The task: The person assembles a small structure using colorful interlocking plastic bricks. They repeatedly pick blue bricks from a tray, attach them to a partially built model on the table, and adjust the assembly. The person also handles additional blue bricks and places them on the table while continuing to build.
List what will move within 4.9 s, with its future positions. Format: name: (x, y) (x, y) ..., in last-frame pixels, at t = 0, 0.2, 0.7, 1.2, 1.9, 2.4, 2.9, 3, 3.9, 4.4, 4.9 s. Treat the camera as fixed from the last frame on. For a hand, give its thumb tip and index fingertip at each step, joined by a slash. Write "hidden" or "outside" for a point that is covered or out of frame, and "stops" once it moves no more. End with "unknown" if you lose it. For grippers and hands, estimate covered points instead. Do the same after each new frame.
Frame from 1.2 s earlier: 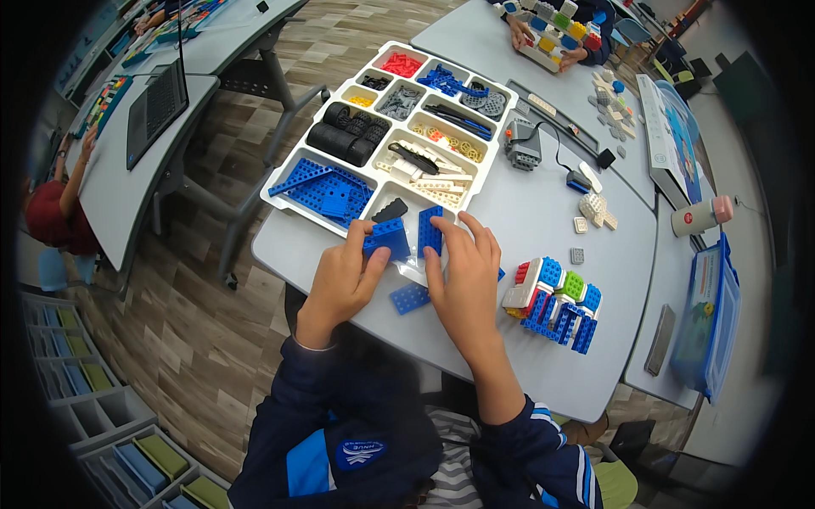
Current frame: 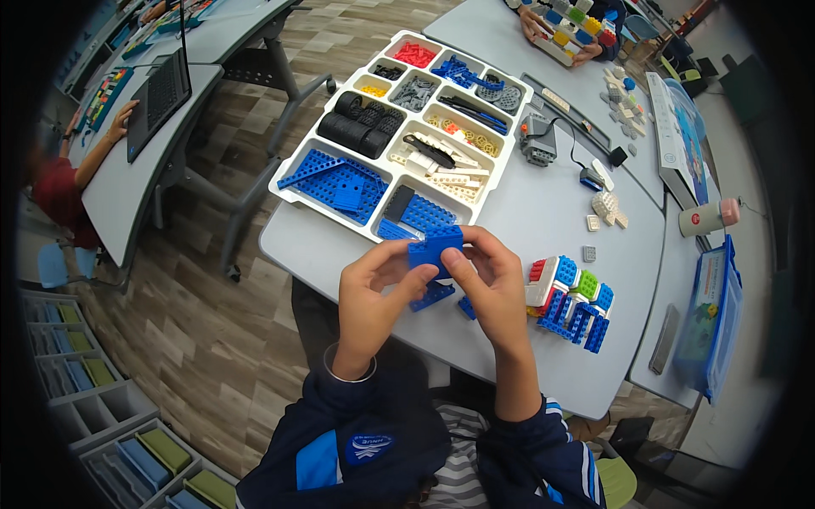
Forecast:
stack of blue brick plates: (434, 252) (435, 262) (413, 278) (417, 267) (410, 263) (401, 255) (443, 228) (436, 234) (440, 216) stops
blue perforated rectangular plate: (432, 295) (432, 295) (432, 295) (432, 295) (432, 295) (432, 295) (432, 295) (432, 295) (432, 295) (441, 303) (467, 324)
left hand: (433, 271)/(422, 244) (433, 274)/(421, 248) (428, 280)/(418, 268) (428, 265)/(421, 254) (425, 273)/(414, 261) (417, 256)/(410, 252) (391, 242)/(383, 217) (397, 244)/(390, 221) (417, 306)/(414, 276) (419, 312)/(435, 304) (449, 320)/(454, 315)
right hand: (442, 255)/(439, 235) (452, 254)/(447, 237) (438, 303)/(438, 288) (448, 280)/(449, 274) (437, 277)/(430, 264) (421, 272)/(422, 265) (447, 244)/(459, 226) (437, 249)/(446, 231) (472, 301)/(477, 272) (448, 342)/(466, 291) (444, 345)/(477, 299)

